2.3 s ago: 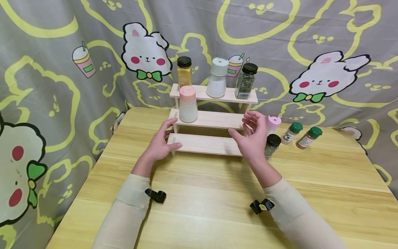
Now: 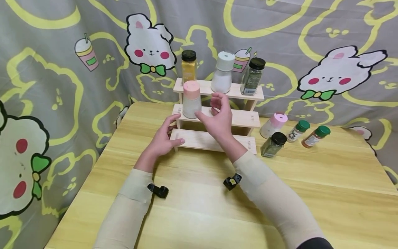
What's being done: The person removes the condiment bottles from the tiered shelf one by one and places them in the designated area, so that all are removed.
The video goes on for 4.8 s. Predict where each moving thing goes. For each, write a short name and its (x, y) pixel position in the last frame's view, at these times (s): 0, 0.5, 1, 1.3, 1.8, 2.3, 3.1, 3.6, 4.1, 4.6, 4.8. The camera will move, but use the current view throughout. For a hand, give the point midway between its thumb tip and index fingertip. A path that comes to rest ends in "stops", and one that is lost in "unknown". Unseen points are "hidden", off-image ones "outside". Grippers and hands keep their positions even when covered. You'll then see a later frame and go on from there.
glass shaker with peach-pink lid: (192, 100) (192, 100) (192, 99) (192, 99) (192, 99) (191, 99) (197, 98) (203, 99) (208, 102) (214, 105) (216, 107)
right hand: (204, 103) (196, 99) (192, 98) (191, 99) (191, 98) (191, 98) (196, 98) (202, 100) (207, 102) (213, 106) (215, 108)

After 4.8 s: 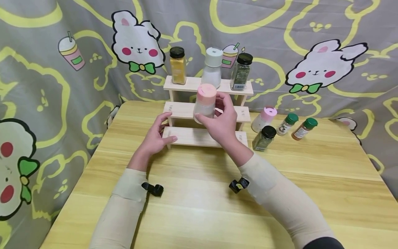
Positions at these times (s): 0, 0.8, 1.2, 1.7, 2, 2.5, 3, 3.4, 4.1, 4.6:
glass shaker with peach-pink lid: (205, 103) (215, 112) (224, 116) (233, 125) (238, 129) (245, 133) (253, 138) (257, 142) (266, 146) (271, 149)
right hand: (204, 104) (215, 113) (223, 117) (233, 125) (239, 128) (245, 133) (253, 139) (258, 143) (266, 148) (272, 149)

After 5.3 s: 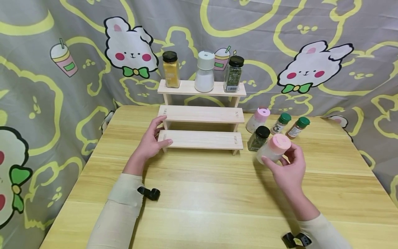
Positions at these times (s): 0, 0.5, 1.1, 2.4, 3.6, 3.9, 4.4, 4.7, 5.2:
glass shaker with peach-pink lid: (274, 149) (279, 149) (283, 149) (283, 144) stops
right hand: (275, 150) (280, 150) (284, 149) (284, 143) (284, 141) (284, 141) (284, 141) (285, 143) (285, 148)

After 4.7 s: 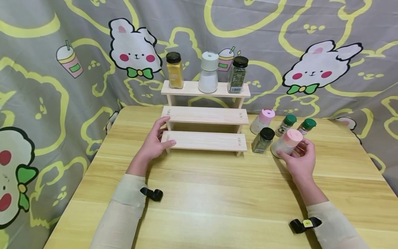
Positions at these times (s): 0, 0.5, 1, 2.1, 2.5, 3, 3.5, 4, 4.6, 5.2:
right hand: (290, 145) (290, 150) (291, 154) (289, 154) (288, 149) (285, 139) (283, 131) (279, 123) (270, 112) (256, 100)

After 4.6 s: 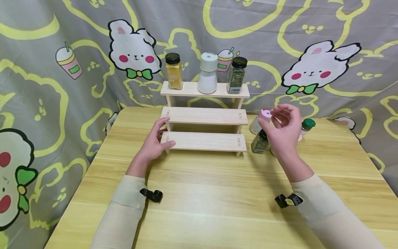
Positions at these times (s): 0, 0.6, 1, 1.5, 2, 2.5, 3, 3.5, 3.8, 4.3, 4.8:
right hand: (269, 112) (255, 101) (249, 94) (245, 84) (240, 76) (237, 72) stops

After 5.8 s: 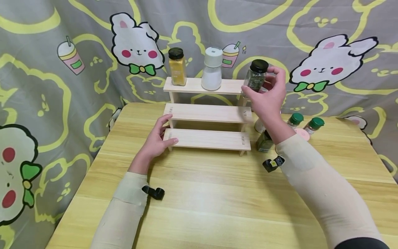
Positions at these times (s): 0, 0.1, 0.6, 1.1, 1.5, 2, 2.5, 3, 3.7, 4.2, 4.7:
tall black-lidded jar of green herbs: (254, 78) (256, 79) (267, 82) (280, 88) (295, 95) (312, 102) (328, 111) (334, 122) (329, 136) (326, 141) (324, 144)
right hand: (256, 75) (257, 76) (268, 80) (282, 86) (297, 93) (314, 101) (332, 109) (337, 120) (333, 136) (330, 141) (329, 143)

